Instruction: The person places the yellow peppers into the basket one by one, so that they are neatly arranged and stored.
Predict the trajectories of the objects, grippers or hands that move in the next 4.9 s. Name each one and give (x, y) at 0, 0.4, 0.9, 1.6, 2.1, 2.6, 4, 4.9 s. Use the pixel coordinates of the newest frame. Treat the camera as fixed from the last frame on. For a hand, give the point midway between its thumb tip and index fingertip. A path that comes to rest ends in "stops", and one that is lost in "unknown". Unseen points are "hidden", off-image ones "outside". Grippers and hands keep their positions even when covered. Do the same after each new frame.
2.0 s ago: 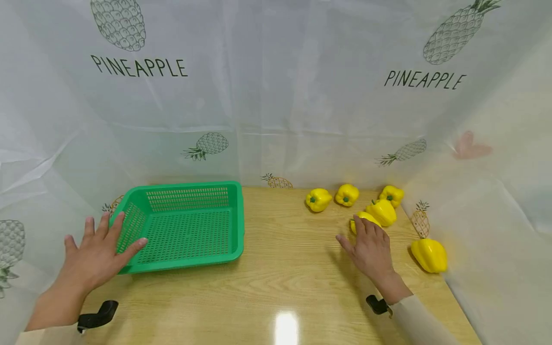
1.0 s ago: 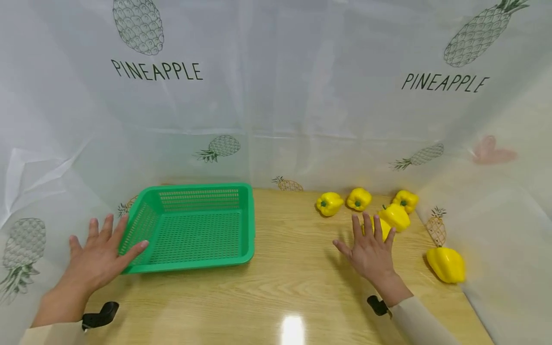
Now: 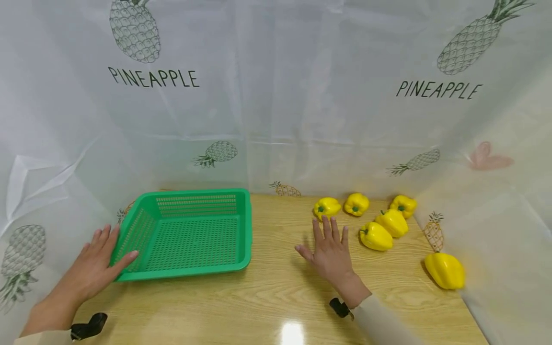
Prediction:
green plastic basket: (188, 235) (192, 234) (227, 229) (268, 239) stops
yellow bell pepper: (376, 237) (376, 237) (376, 237) (376, 237) (376, 237) (376, 237) (371, 235) (362, 238)
left hand: (119, 242) (127, 245) (170, 240) (214, 250) (213, 256) (214, 257) unknown
right hand: (307, 235) (264, 236) (282, 241) (328, 255) (331, 258) (331, 259) (380, 242) (368, 241)

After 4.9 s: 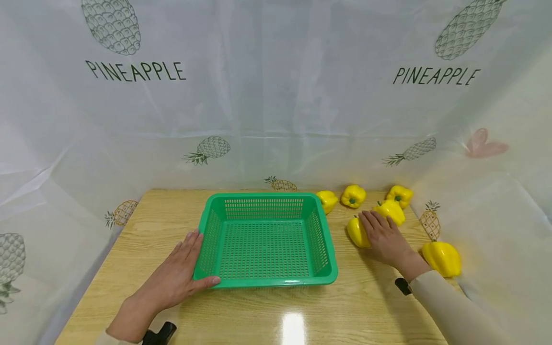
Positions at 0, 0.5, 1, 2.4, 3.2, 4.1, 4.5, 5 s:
yellow bell pepper: (361, 232) (359, 230) (362, 222) (329, 191) (254, 206) (235, 225) stops
right hand: (366, 235) (363, 233) (367, 223) (332, 194) (255, 210) (232, 229) stops

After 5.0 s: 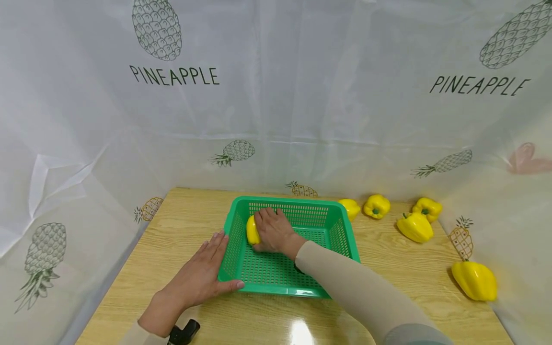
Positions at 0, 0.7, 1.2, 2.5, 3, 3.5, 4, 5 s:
yellow bell pepper: (348, 209) (348, 209) (348, 209) (348, 209) (353, 213) (358, 218) (372, 230) (375, 237)
right hand: (254, 233) (254, 234) (260, 227) (363, 207) (347, 209) (362, 218) (379, 233) (380, 240)

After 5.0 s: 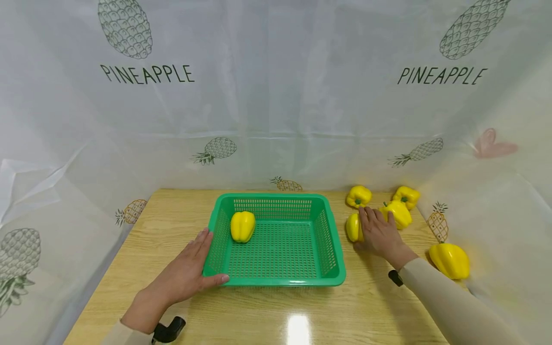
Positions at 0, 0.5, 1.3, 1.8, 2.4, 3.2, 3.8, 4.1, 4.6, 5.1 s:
yellow bell pepper: (356, 227) (357, 223) (356, 214) (352, 205) (322, 192) (269, 217) (271, 226) stops
right hand: (361, 229) (364, 226) (362, 220) (356, 210) (325, 195) (272, 222) (271, 230) stops

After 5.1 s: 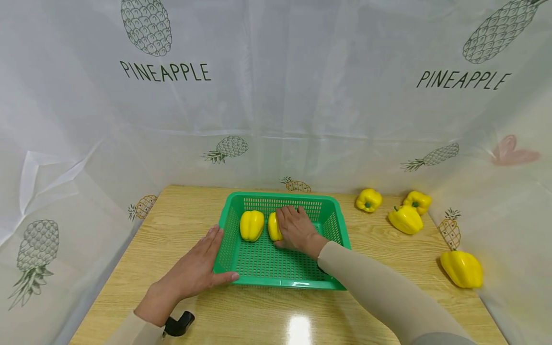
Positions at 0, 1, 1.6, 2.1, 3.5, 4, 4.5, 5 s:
yellow bell pepper: (462, 269) (462, 269) (462, 269) (462, 269) (427, 254) (386, 244) (382, 243) (380, 242)
right hand: (277, 231) (285, 221) (341, 205) (419, 229) (433, 260) (393, 253) (388, 248) (384, 245)

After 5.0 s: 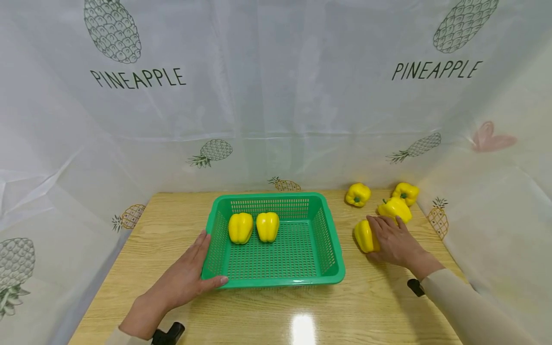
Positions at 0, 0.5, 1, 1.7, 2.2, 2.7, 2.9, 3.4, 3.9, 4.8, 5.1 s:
yellow bell pepper: (367, 236) (368, 231) (367, 225) (366, 218) (361, 209) (334, 194) (318, 200) (301, 219) (296, 225) stops
right hand: (372, 239) (374, 236) (374, 230) (372, 224) (368, 214) (339, 198) (324, 203) (307, 222) (300, 229) stops

